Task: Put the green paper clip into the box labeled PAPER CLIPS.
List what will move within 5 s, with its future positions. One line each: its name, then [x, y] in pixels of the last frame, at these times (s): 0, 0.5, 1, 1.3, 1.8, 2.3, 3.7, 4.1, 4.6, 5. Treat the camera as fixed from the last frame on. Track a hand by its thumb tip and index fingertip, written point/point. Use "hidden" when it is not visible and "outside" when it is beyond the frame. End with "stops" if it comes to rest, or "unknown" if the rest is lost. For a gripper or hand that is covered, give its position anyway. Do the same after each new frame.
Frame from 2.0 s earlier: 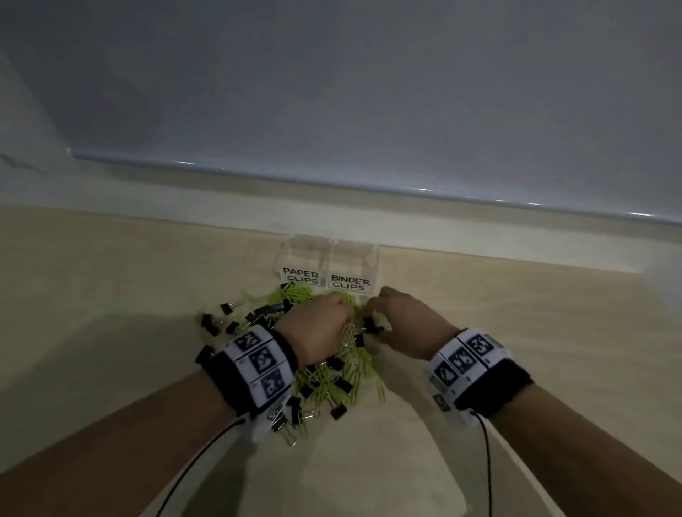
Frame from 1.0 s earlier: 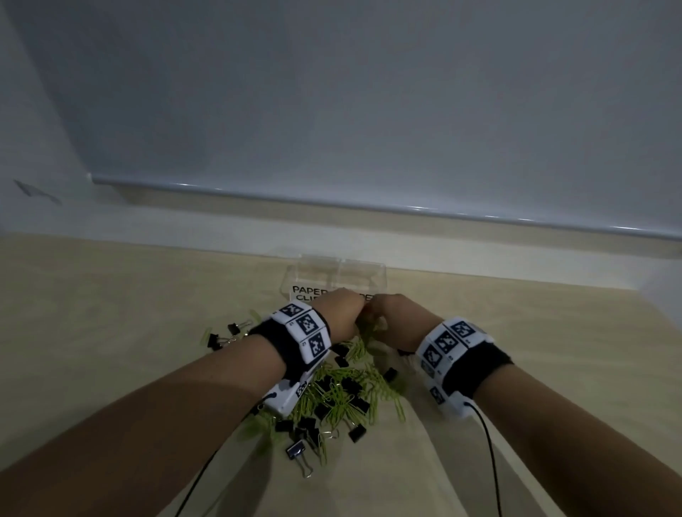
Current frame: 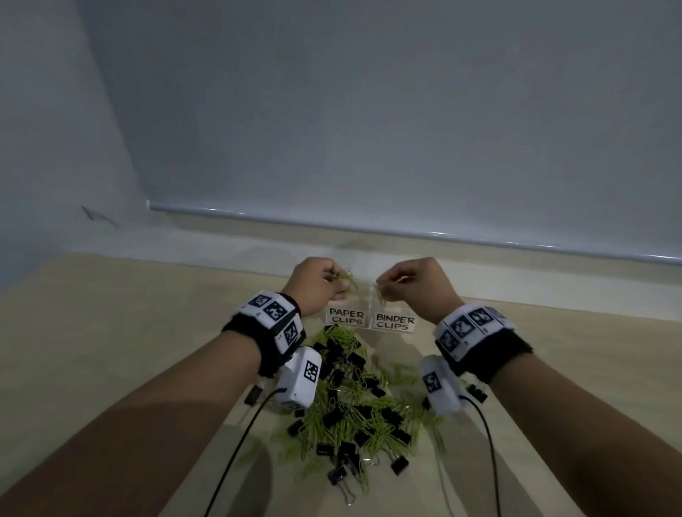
small bunch of green paper clips: [347, 279] [349, 294] [351, 308] [351, 308] [351, 308] [351, 308] [351, 308] [351, 308] hidden hidden
small bunch of green paper clips: hidden hidden hidden hidden hidden hidden hidden hidden [367, 325] [348, 285]
left hand: [346, 282]/[345, 282] [355, 303]/[362, 296] [399, 397]/[386, 377] [388, 392]/[378, 381] [360, 300]/[355, 299] [372, 335]/[375, 332] [384, 411]/[380, 386] [387, 413]/[386, 391] [362, 349]/[370, 339] [342, 283]/[348, 272]
right hand: [383, 288]/[381, 286] [397, 314]/[390, 306] [405, 388]/[408, 370] [407, 384]/[405, 382] [391, 305]/[392, 302] [411, 345]/[403, 345] [424, 427]/[404, 390] [420, 405]/[413, 406] [397, 328]/[396, 324] [357, 292]/[353, 283]

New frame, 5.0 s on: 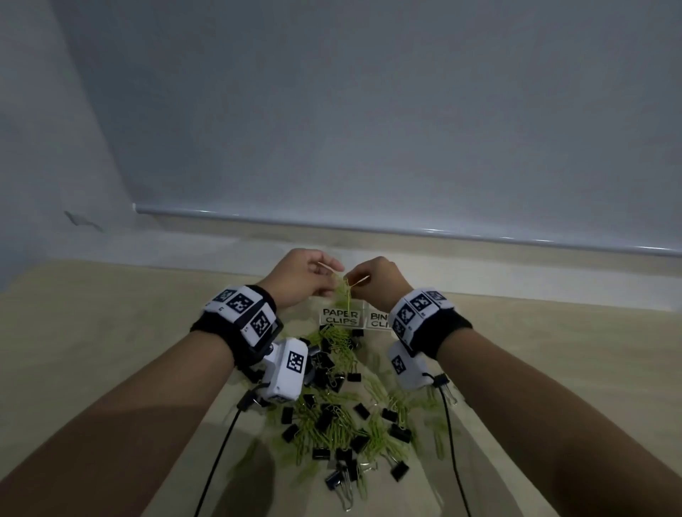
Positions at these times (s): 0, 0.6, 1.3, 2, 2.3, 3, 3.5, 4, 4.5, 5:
black binder clip: hidden hidden [446, 386] [448, 383] [439, 375] [418, 358] stops
black binder clip: hidden [479, 396] [479, 396] [479, 396] [487, 405] hidden hidden hidden [532, 440] [532, 440]
small bunch of green paper clips: [341, 286] [343, 314] hidden hidden hidden hidden hidden hidden hidden hidden
small bunch of green paper clips: hidden hidden hidden hidden hidden hidden hidden [387, 380] [364, 306] [346, 302]
left hand: [335, 283]/[340, 272] [387, 359]/[393, 361] [384, 402]/[391, 397] [440, 385]/[453, 374] [430, 366]/[437, 360] [390, 401]/[406, 399] [388, 417]/[385, 368] [373, 392]/[370, 392] [356, 313]/[355, 309] [337, 293]/[339, 288]
right hand: [351, 292]/[347, 283] [406, 449]/[402, 432] [421, 428]/[409, 424] [523, 384]/[509, 384] [484, 404]/[475, 397] [465, 393]/[437, 396] [412, 434]/[407, 393] [401, 391]/[401, 387] [379, 314]/[383, 312] [364, 297]/[362, 288]

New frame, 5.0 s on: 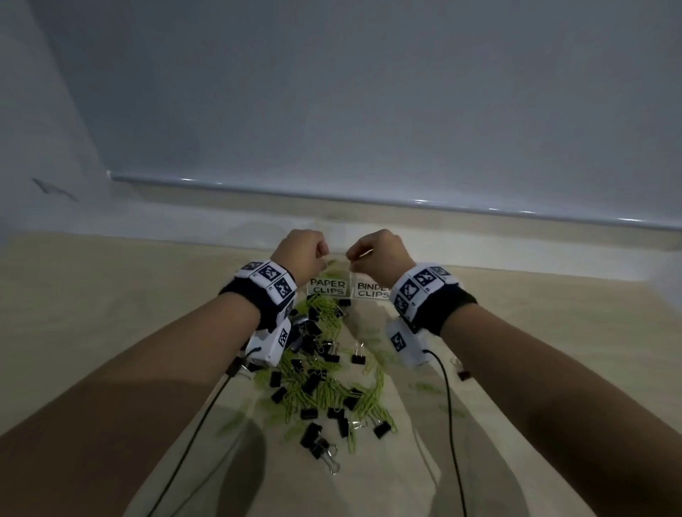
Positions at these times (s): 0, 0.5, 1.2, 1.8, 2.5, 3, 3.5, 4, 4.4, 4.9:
black binder clip: [382, 429] [382, 429] [382, 429] [403, 421] hidden hidden hidden hidden hidden hidden
black binder clip: hidden hidden hidden hidden hidden hidden [340, 373] [360, 375] [437, 350] [445, 356]
large black binder clip: [321, 449] [321, 449] [321, 449] [321, 449] [321, 449] [321, 449] [321, 449] [321, 449] [321, 449] [304, 445]
left hand: [324, 263]/[326, 258] [327, 351]/[336, 349] [334, 352]/[343, 346] [352, 355]/[346, 338] [348, 383]/[352, 362] [329, 389]/[327, 377] [337, 364]/[334, 363] [336, 370]/[339, 362] [324, 396]/[329, 369] [311, 474]/[320, 454]
right hand: [352, 266]/[349, 257] [361, 348]/[360, 354] [413, 375]/[417, 364] [407, 413]/[401, 414] [411, 372]/[405, 371] [354, 386]/[356, 385] [341, 371]/[340, 358] [365, 363]/[356, 362] [440, 344]/[433, 341] [344, 443]/[335, 437]

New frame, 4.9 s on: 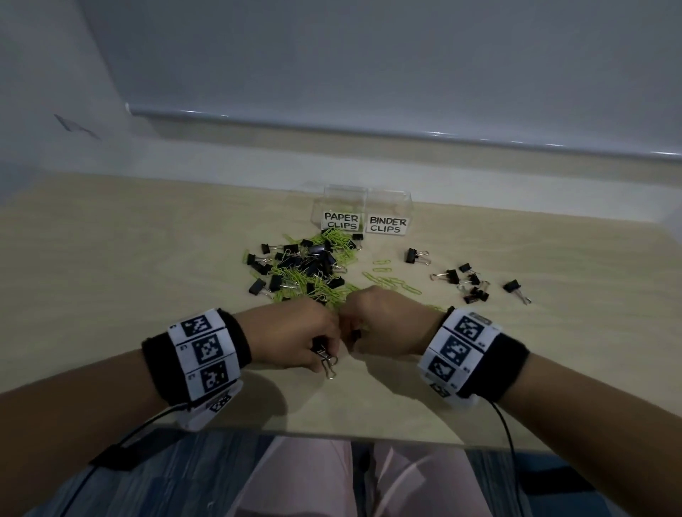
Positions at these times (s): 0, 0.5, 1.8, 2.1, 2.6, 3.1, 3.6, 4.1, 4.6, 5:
large black binder clip: [322, 350] [267, 282] hidden hidden hidden hidden hidden hidden hidden hidden
bunch of green paper clips: hidden hidden [376, 303] [375, 303] [377, 254] [342, 186] [350, 208] hidden hidden hidden
left hand: [329, 367]/[336, 354] [280, 297]/[285, 285] [381, 335]/[361, 300] [377, 320]/[364, 295] [369, 261]/[365, 252] [339, 188]/[336, 182] [337, 237]/[335, 232] [350, 246]/[352, 248] [360, 297]/[364, 256] [364, 278]/[364, 271]
right hand: [358, 346]/[349, 341] [394, 255]/[399, 252] [387, 304]/[381, 285] [388, 316]/[385, 296] [392, 258]/[392, 252] [350, 188]/[348, 186] [348, 246]/[348, 246] [380, 263]/[375, 264] [398, 321]/[385, 277] [388, 283]/[381, 282]

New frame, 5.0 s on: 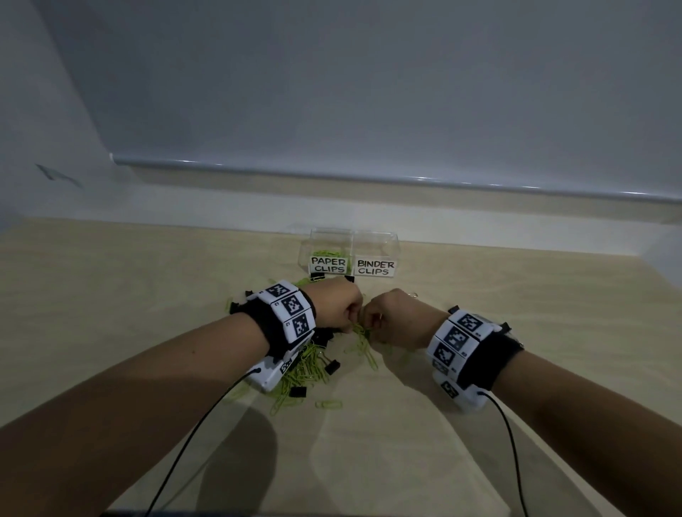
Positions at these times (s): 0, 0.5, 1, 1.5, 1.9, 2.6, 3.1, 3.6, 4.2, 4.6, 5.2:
black binder clip: hidden hidden hidden hidden hidden hidden hidden hidden [345, 352] [345, 352] [351, 332]
small bunch of green paper clips: [360, 329] [334, 238] [331, 252] hidden hidden hidden hidden hidden hidden hidden hidden
left hand: [352, 327]/[351, 318] [330, 242]/[328, 238] [325, 248]/[330, 239] [314, 295]/[321, 284] [310, 299]/[321, 279] [304, 280]/[327, 276] [310, 300]/[303, 291] [267, 288]/[262, 277] [326, 316]/[323, 311] [267, 268]/[266, 269] [336, 337]/[341, 314]
right hand: [377, 331]/[369, 330] [368, 258]/[369, 254] [356, 244]/[343, 242] [369, 290]/[356, 293] [408, 287]/[391, 286] [343, 297]/[333, 295] [349, 316]/[333, 300] [368, 315]/[360, 306] [412, 312]/[403, 302] [387, 329]/[378, 317] [356, 347]/[355, 332]

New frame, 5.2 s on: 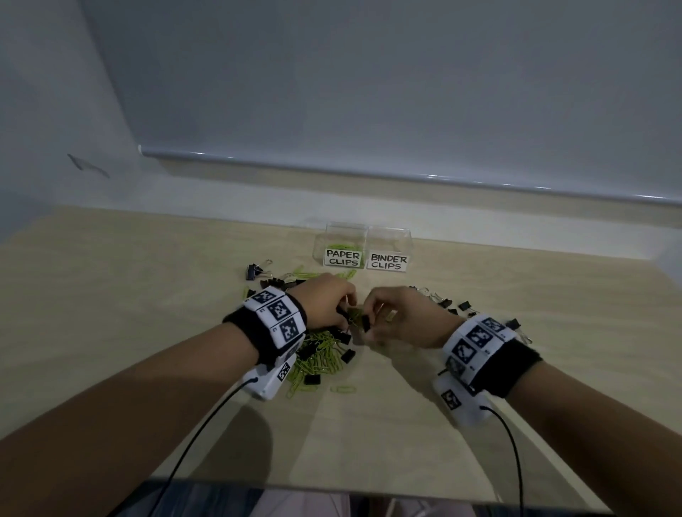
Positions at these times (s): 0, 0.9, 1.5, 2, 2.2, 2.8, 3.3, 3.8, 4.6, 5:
black binder clip: [364, 322] [391, 301] [388, 298] [463, 295] hidden hidden hidden hidden hidden hidden
left hand: [349, 326]/[354, 305] [382, 305]/[382, 294] [376, 310]/[381, 296] [346, 328]/[362, 321] [352, 346]/[351, 326] [332, 305]/[339, 305] [346, 332]/[348, 321] [309, 289]/[317, 277] [301, 280]/[309, 274] [336, 283]/[341, 285]
right hand: [370, 336]/[369, 321] [386, 311]/[400, 304] [388, 308]/[394, 298] [472, 297]/[471, 292] [457, 306]/[455, 292] [360, 360]/[358, 364] [426, 320]/[421, 311] [344, 321]/[340, 317] [410, 311]/[403, 310] [398, 310]/[386, 305]

